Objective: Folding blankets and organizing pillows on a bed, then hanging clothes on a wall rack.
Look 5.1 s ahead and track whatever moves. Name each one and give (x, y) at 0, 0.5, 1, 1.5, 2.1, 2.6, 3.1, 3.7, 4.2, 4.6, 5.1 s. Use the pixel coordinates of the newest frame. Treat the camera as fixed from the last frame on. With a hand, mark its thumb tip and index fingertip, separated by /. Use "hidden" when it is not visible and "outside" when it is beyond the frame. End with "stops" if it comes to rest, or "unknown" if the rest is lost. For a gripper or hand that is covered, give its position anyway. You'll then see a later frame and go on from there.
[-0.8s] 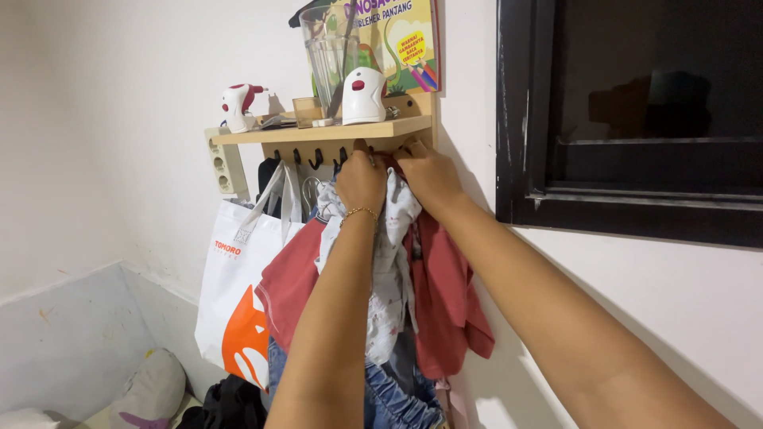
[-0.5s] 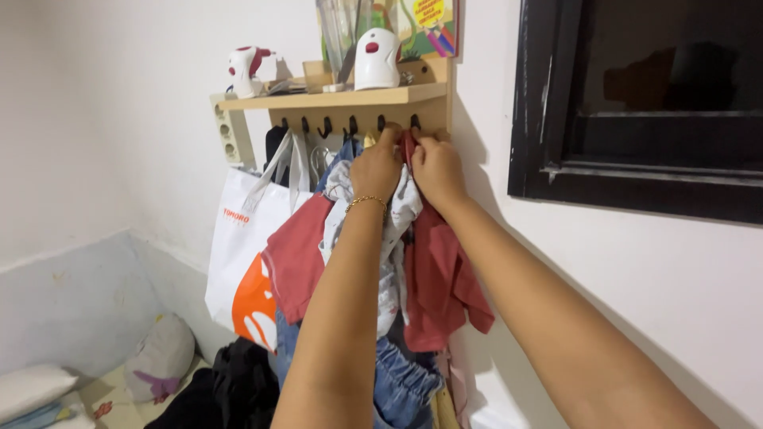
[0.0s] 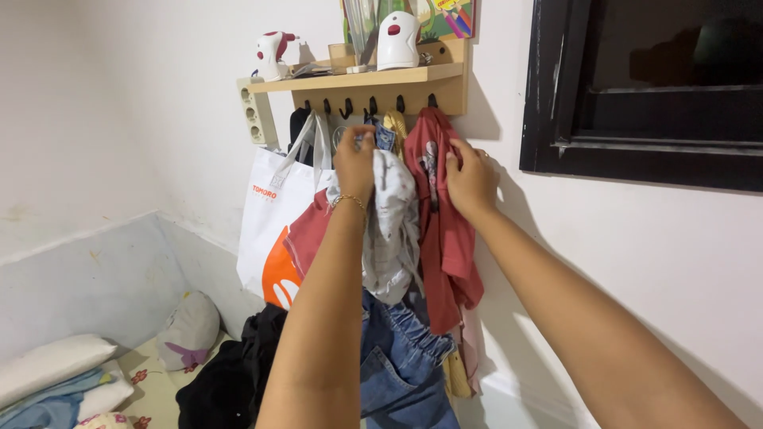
red graphic T-shirt: (308, 236) (334, 302) (342, 309) (382, 278) (293, 282) (192, 275) (285, 265) (352, 283) (376, 311) (277, 316) (311, 316)
white patterned shirt: (389, 226) (331, 221) (303, 197) (368, 173) (375, 238) (385, 286) (374, 338) (415, 350) (454, 333) (423, 312) (422, 304)
left hand: (368, 135)/(370, 131) (277, 158)/(283, 155) (262, 180)/(287, 171) (313, 196)/(332, 182) (271, 187)/(284, 199) (89, 245)/(121, 223) (219, 189)/(243, 189) (326, 224)/(322, 229) (329, 278)/(320, 267) (277, 184)/(282, 199) (307, 217)/(307, 215)
right hand: (451, 155)/(454, 142) (375, 181)/(375, 165) (309, 249)/(305, 199) (381, 164)/(373, 163) (371, 191)/(362, 182) (384, 227)/(359, 180) (309, 208)/(305, 198) (362, 228)/(359, 197) (395, 237)/(391, 223) (404, 221)/(393, 205) (379, 192)/(382, 192)

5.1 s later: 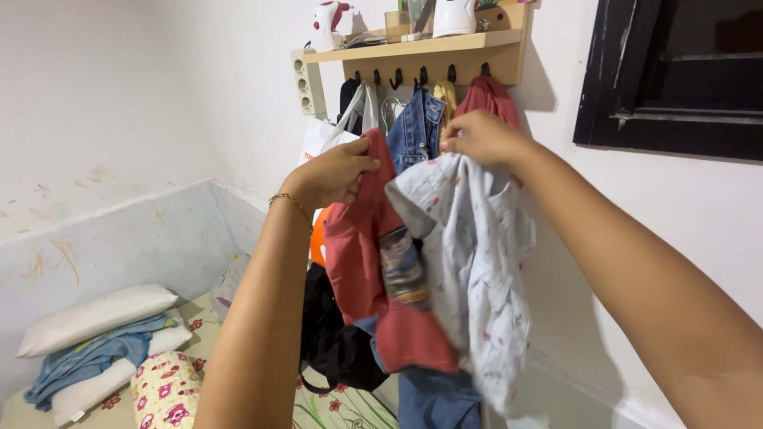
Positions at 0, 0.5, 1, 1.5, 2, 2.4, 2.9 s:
red graphic T-shirt: (376, 256) (387, 271) (415, 254) (426, 256) (431, 213) (439, 207) (444, 210)
white patterned shirt: (477, 256) (477, 235) (472, 243) (485, 239) (484, 196) (480, 178) hidden
left hand: (376, 164)/(377, 163) (382, 154)/(395, 143) (422, 154)/(410, 135) (429, 162)/(426, 136) (402, 92)/(412, 88) (413, 96)/(421, 79) (414, 119)/(417, 105)
right hand: (442, 147)/(445, 147) (447, 140)/(443, 121) (398, 153)/(404, 127) (441, 153)/(436, 139) (448, 111)/(428, 92) (439, 92)/(431, 80) (444, 124)/(445, 103)

